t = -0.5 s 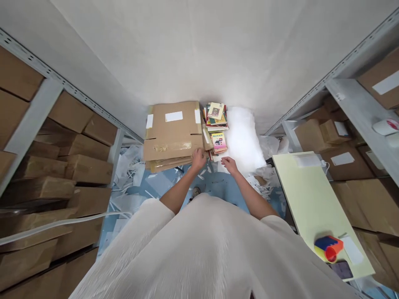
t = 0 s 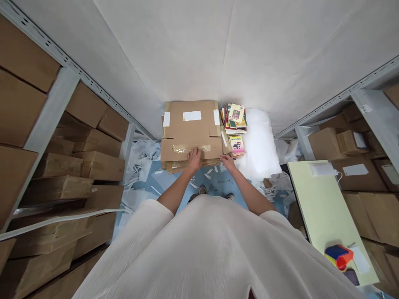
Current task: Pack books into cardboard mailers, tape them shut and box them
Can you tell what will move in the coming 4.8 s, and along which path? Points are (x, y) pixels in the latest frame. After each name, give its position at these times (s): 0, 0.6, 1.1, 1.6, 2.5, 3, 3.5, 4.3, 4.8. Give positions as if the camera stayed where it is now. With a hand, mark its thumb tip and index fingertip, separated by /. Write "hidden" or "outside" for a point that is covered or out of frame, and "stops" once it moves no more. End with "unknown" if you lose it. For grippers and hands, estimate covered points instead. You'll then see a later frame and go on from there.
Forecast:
large flattened cardboard box: (191, 130) (188, 129) (184, 123) (183, 120) (183, 122) (182, 123) (183, 127) (183, 125) (188, 130)
small cardboard mailer box with white labels: hidden hidden hidden hidden (208, 147) (209, 145) (215, 142) (224, 131) (236, 119)
left hand: (199, 161)/(202, 150) (198, 158)/(202, 147) (194, 141)/(198, 133) (194, 134)/(196, 129) (195, 138)/(198, 134) (194, 141)/(196, 137) (194, 146)/(198, 142) (192, 145)/(196, 140) (201, 155)/(203, 147)
right hand: (220, 158)/(220, 157) (218, 152)/(217, 152) (223, 155)/(224, 156) (218, 153)/(221, 152) (224, 149)/(227, 152) (225, 145)/(228, 148) (222, 140)/(223, 144) (244, 122)/(244, 125) (256, 111)/(256, 116)

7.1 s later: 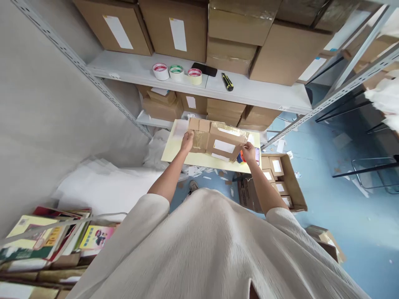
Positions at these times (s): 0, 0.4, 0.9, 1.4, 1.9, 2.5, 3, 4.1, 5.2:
small cardboard mailer box with white labels: (217, 140) (214, 129) (210, 128) (211, 130) (211, 139) (210, 138) (210, 135) (210, 136) (209, 139)
blue and orange tape dispenser: (241, 156) (241, 156) (241, 156) (241, 156) (241, 156) (241, 156) (239, 150) (223, 126) (213, 129)
left hand: (193, 127)/(192, 132) (189, 118)/(190, 124) (197, 120)/(198, 123) (198, 117)/(198, 122) (201, 132)/(202, 129) (206, 139)/(208, 133) (209, 140)/(211, 133) (209, 140)/(212, 134) (201, 127)/(196, 121)
right hand: (240, 143)/(244, 147) (236, 135)/(238, 136) (229, 131)/(232, 132) (226, 132)/(230, 138) (223, 136)/(229, 138) (220, 141)/(221, 136) (235, 149)/(237, 151) (220, 133)/(228, 131) (215, 136)/(220, 131)

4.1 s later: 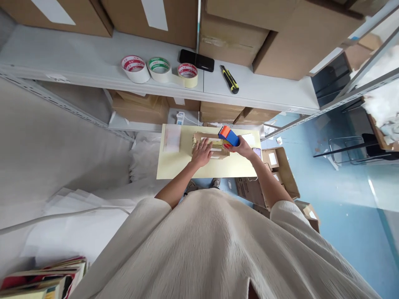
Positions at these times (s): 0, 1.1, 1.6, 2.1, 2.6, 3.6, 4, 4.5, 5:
blue and orange tape dispenser: (229, 137) (216, 141) (208, 141) (209, 142) (209, 142) (210, 141) (211, 141) (214, 141) (228, 140)
left hand: (211, 152)/(213, 142) (202, 138)/(195, 132) (187, 140)/(180, 136) (184, 143)/(177, 139) (191, 145)/(185, 142) (206, 149)/(203, 132) (209, 148)/(201, 134) stops
right hand: (227, 148)/(234, 141) (220, 149)/(224, 142) (215, 150)/(219, 142) (223, 147)/(220, 141) (222, 147)/(220, 141) (221, 147)/(220, 140) (220, 148)/(220, 140) (219, 149)/(221, 141) (230, 150)/(232, 142)

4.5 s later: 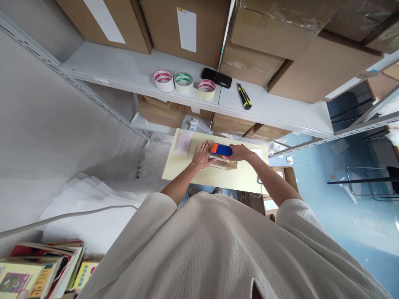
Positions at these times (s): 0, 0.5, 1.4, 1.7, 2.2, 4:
small cardboard mailer box with white labels: (218, 156) (220, 156) (225, 155) (227, 155) stops
blue and orange tape dispenser: (221, 150) (235, 152) (260, 157) (265, 159) (265, 162) (254, 163)
right hand: (225, 158)/(228, 151) (236, 161)/(239, 154) (258, 166)/(260, 159) (265, 169)/(264, 160) (268, 170)/(265, 163) (250, 165)/(251, 166)

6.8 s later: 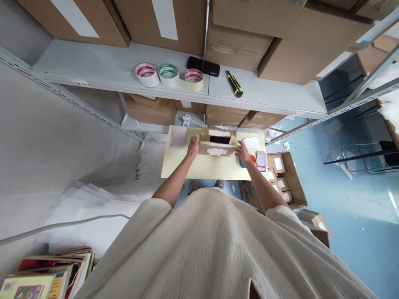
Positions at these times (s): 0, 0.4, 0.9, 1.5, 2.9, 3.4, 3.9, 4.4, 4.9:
book wrapped in white foam: (178, 138) (178, 138) (178, 138) (178, 138) (178, 138) (178, 138) (178, 137) (191, 116) (217, 137)
right hand: (239, 140)/(234, 142) (232, 145)/(233, 139) (232, 147)/(230, 148) (228, 145)/(229, 136) (224, 150)/(225, 130) (225, 149)/(226, 130) (224, 148)/(225, 132) (224, 146)/(226, 142) (231, 145)/(234, 135)

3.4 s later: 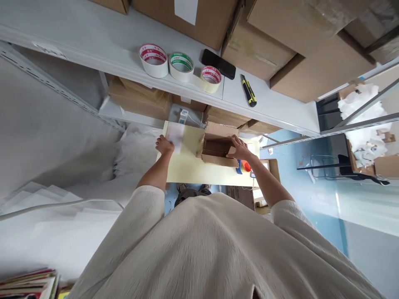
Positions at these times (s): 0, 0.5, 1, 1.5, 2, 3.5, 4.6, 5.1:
book wrapped in white foam: (175, 137) (176, 136) (200, 119) (222, 144) (217, 152) hidden hidden hidden
left hand: (171, 143)/(165, 137) (172, 142)/(170, 139) (188, 127)/(185, 124) (216, 143)/(217, 140) (209, 136)/(209, 133) (215, 152)/(219, 136) (221, 158)/(220, 144) (218, 161)/(217, 148)
right hand: (226, 156)/(228, 136) (225, 155)/(227, 137) (225, 152)/(227, 148) (233, 153)/(235, 142) (238, 150)/(237, 144) (235, 146)/(234, 135) (239, 165)/(239, 163) unknown

